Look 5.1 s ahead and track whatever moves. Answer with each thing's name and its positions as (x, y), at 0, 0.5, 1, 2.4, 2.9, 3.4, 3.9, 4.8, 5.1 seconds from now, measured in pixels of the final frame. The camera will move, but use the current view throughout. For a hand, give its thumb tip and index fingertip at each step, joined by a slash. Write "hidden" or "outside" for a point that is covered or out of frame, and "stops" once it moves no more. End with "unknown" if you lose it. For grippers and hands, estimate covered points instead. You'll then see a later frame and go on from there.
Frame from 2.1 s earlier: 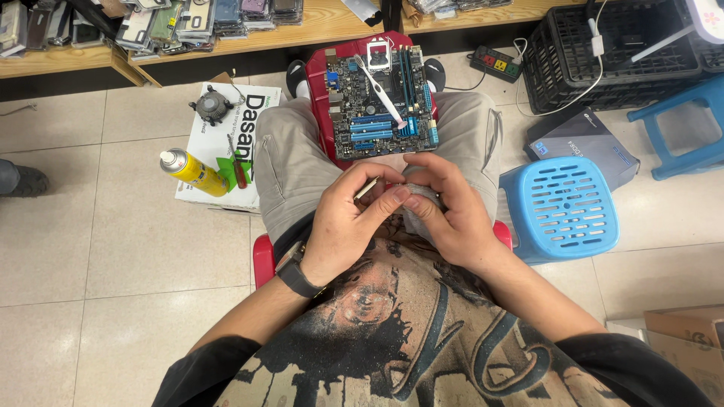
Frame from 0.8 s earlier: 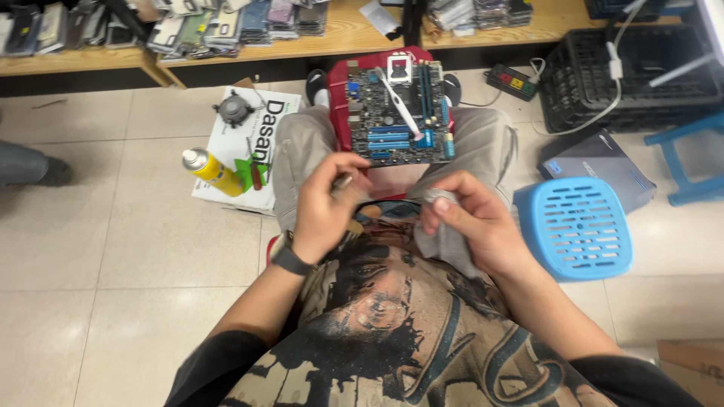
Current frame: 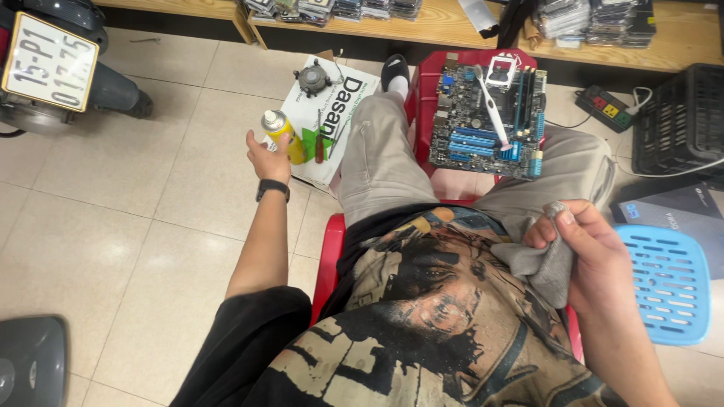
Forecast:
gray cleaning cloth: (544, 262) (543, 259) (543, 249) (531, 211) (526, 211) (524, 207) (527, 212) (540, 208) (557, 216)
yellow spray can: (284, 137) (290, 136) (317, 116) (494, 185) (494, 182) (496, 180) (497, 178) (351, 102) (302, 117)
left hand: (285, 134)/(250, 131) (300, 128)/(272, 120) (313, 120)/(266, 80) (479, 203)/(497, 146) (477, 199)/(494, 142) (477, 198)/(493, 140) (475, 197)/(490, 140) (347, 106)/(302, 61) (307, 111)/(278, 95)
right hand: (561, 218)/(556, 217) (556, 214)/(551, 211) (555, 202)/(552, 200) (511, 154)/(512, 137) (512, 148)/(507, 137) (507, 146)/(503, 138) (505, 151)/(500, 142) (552, 153)/(545, 149) (574, 162)/(576, 164)

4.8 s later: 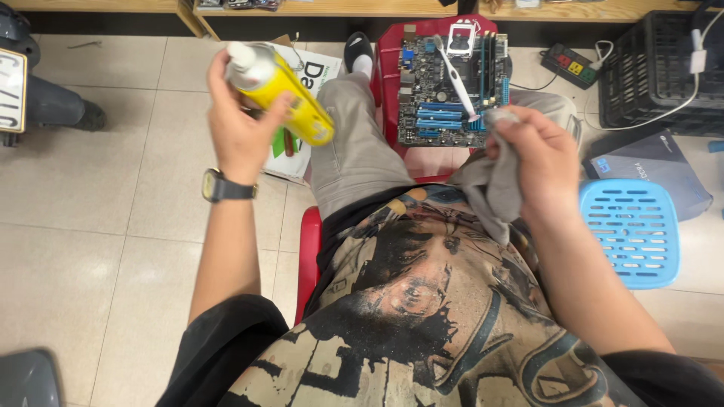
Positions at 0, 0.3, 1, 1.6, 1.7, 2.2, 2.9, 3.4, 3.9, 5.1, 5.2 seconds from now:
small square CPU chip: hidden hidden hidden (293, 147) (321, 128) (408, 146) (421, 165) (412, 160) (414, 179) (443, 185) (445, 184)
gray cleaning cloth: (496, 181) (514, 186) (525, 193) (526, 198) (528, 196) (539, 202) (536, 204) (539, 203) (535, 208) (463, 207) (460, 210)
yellow spray can: (281, 94) (246, 114) (254, 134) (265, 139) stops
left hand: (291, 97)/(233, 54) (257, 106)/(223, 93) (263, 127)/(225, 124) (288, 141)/(291, 134) (316, 134)/(323, 110) (396, 162)/(405, 127) (412, 179)/(425, 136) (401, 175)/(409, 157) (409, 183)/(395, 180) (445, 200)/(449, 154) (443, 202)/(448, 154)
right hand: (500, 124)/(494, 120) (524, 130)/(527, 132) (537, 138)/(534, 141) (540, 140)/(534, 135) (543, 142)/(535, 136) (559, 146)/(550, 140) (553, 150)/(543, 146) (556, 150)/(546, 145) (547, 154)/(537, 149) (466, 207)/(456, 185) (460, 214)/(455, 192)

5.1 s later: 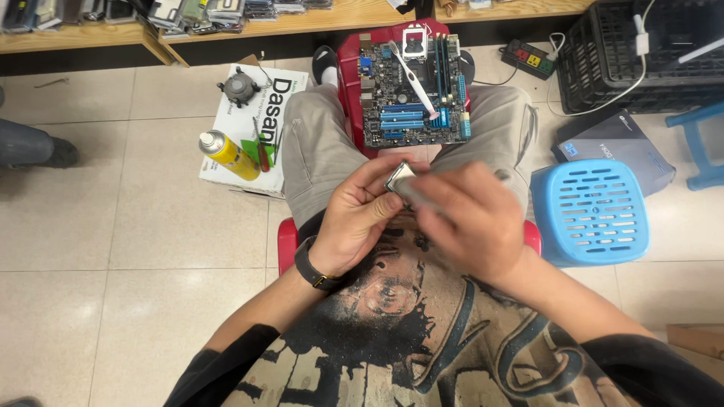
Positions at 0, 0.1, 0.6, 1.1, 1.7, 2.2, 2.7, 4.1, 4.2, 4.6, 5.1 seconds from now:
small square CPU chip: (400, 180) (402, 178) (405, 182) (407, 196) (404, 183) (402, 177) (404, 183) (404, 194) (405, 196) (419, 191) (418, 185)
gray cleaning cloth: (417, 198) (414, 201) (411, 200) (424, 200) (424, 206) (422, 202) (428, 197) (414, 185) (413, 184) (427, 177) (447, 227)
left hand: (403, 194)/(403, 150) (400, 196)/(403, 150) (400, 193)/(416, 156) (406, 200)/(418, 169) (395, 190)/(411, 157) (389, 185)/(412, 150) (396, 191)/(412, 153) (392, 183)/(414, 161) (394, 182)/(420, 161) (405, 195)/(424, 168) (414, 191)/(428, 155)
right hand: (421, 198)/(408, 178) (415, 205)/(407, 184) (416, 206)/(408, 185) (422, 201)/(417, 177) (422, 211)/(417, 189) (421, 201)/(420, 183) (428, 201)/(421, 178) (425, 198)/(423, 178) (428, 193)/(426, 176) (440, 187)/(431, 166) (439, 186)/(431, 162)

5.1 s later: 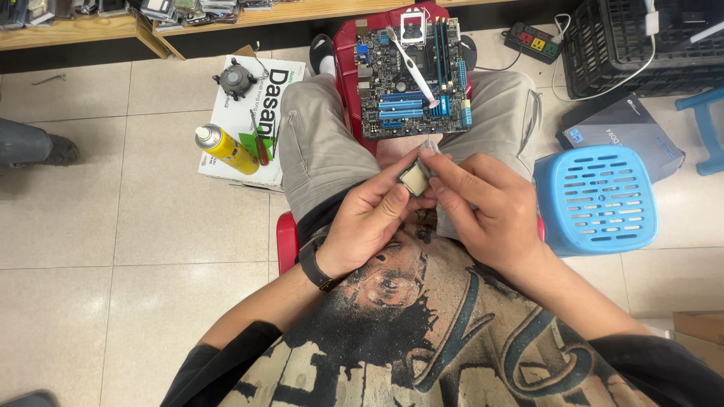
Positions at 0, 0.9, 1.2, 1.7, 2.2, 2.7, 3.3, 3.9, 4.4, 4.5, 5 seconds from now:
small square CPU chip: (415, 179) (411, 178) (401, 180) (394, 169) (393, 169) (386, 170) (407, 193) (410, 200) (425, 196) (422, 189) (421, 190)
gray cleaning cloth: (445, 222) (445, 207) (426, 205) (419, 214) (400, 214) (421, 219) (448, 211) (437, 218) (471, 211) (467, 215) (463, 216)
left hand: (411, 186)/(425, 147) (412, 190)/(419, 146) (399, 189)/(410, 148) (384, 182)/(398, 137) (380, 183)/(398, 139) (375, 182)/(391, 138) (414, 216)/(414, 162) (418, 216)/(424, 170) (415, 197)/(429, 180) (422, 198)/(430, 181) (418, 192)/(426, 181)
right hand: (436, 180)/(428, 155) (446, 185)/(439, 157) (429, 192)/(420, 168) (424, 203)/(404, 174) (411, 217)/(390, 191) (426, 200)/(402, 172) (457, 200)/(437, 172) (442, 204)/(420, 181) (475, 175)/(463, 157) (453, 184)/(441, 168) (463, 162)/(451, 166)

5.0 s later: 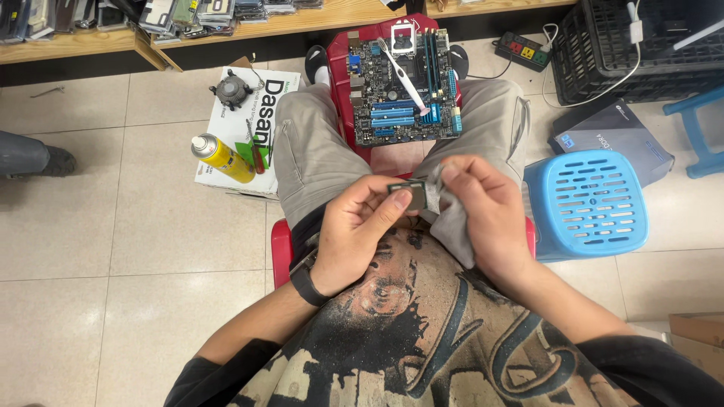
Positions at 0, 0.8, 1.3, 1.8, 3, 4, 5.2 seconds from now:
small square CPU chip: (408, 196) (398, 192) (401, 195) (387, 187) (405, 203) (405, 206) (399, 203)
gray cleaning cloth: (450, 220) (446, 217) (444, 226) (436, 229) (448, 229) (449, 222) (454, 228)
left hand: (405, 198)/(412, 187) (395, 193)/(396, 184) (403, 203)/(402, 191) (385, 188)/(383, 177) (405, 201)/(407, 190) (408, 209)/(403, 200) (398, 205)/(397, 195)
right hand: (449, 168)/(437, 171) (436, 174)/(432, 160) (425, 187)/(418, 180) (414, 194)/(412, 188) (429, 202)/(425, 192) (428, 208)/(430, 203) (437, 210)/(436, 203)

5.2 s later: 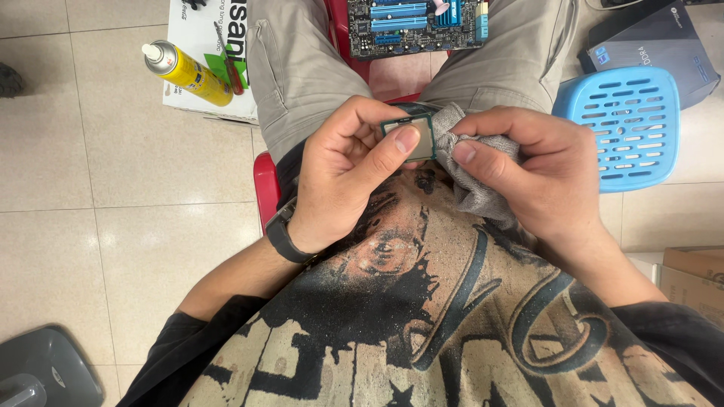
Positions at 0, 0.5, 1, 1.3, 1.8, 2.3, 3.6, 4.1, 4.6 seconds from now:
small square CPU chip: (409, 138) (410, 137) (417, 131) (435, 145) (427, 136) (428, 136) (423, 134) (430, 142) (417, 126)
left hand: (408, 140)/(406, 125) (411, 140)/(407, 123) (419, 140)/(413, 124) (433, 158)/(423, 150) (427, 147)/(414, 140) (427, 150)/(415, 138) (422, 150)/(410, 142) (428, 157)/(418, 147) (416, 146)/(404, 126)
right hand: (458, 146)/(457, 135) (452, 153)/(452, 140) (448, 140)/(449, 134) (464, 121)/(466, 113) (457, 123)/(461, 111) (457, 124)/(462, 110) (452, 136)/(460, 122) (460, 122)/(468, 110) (451, 121)/(457, 107)

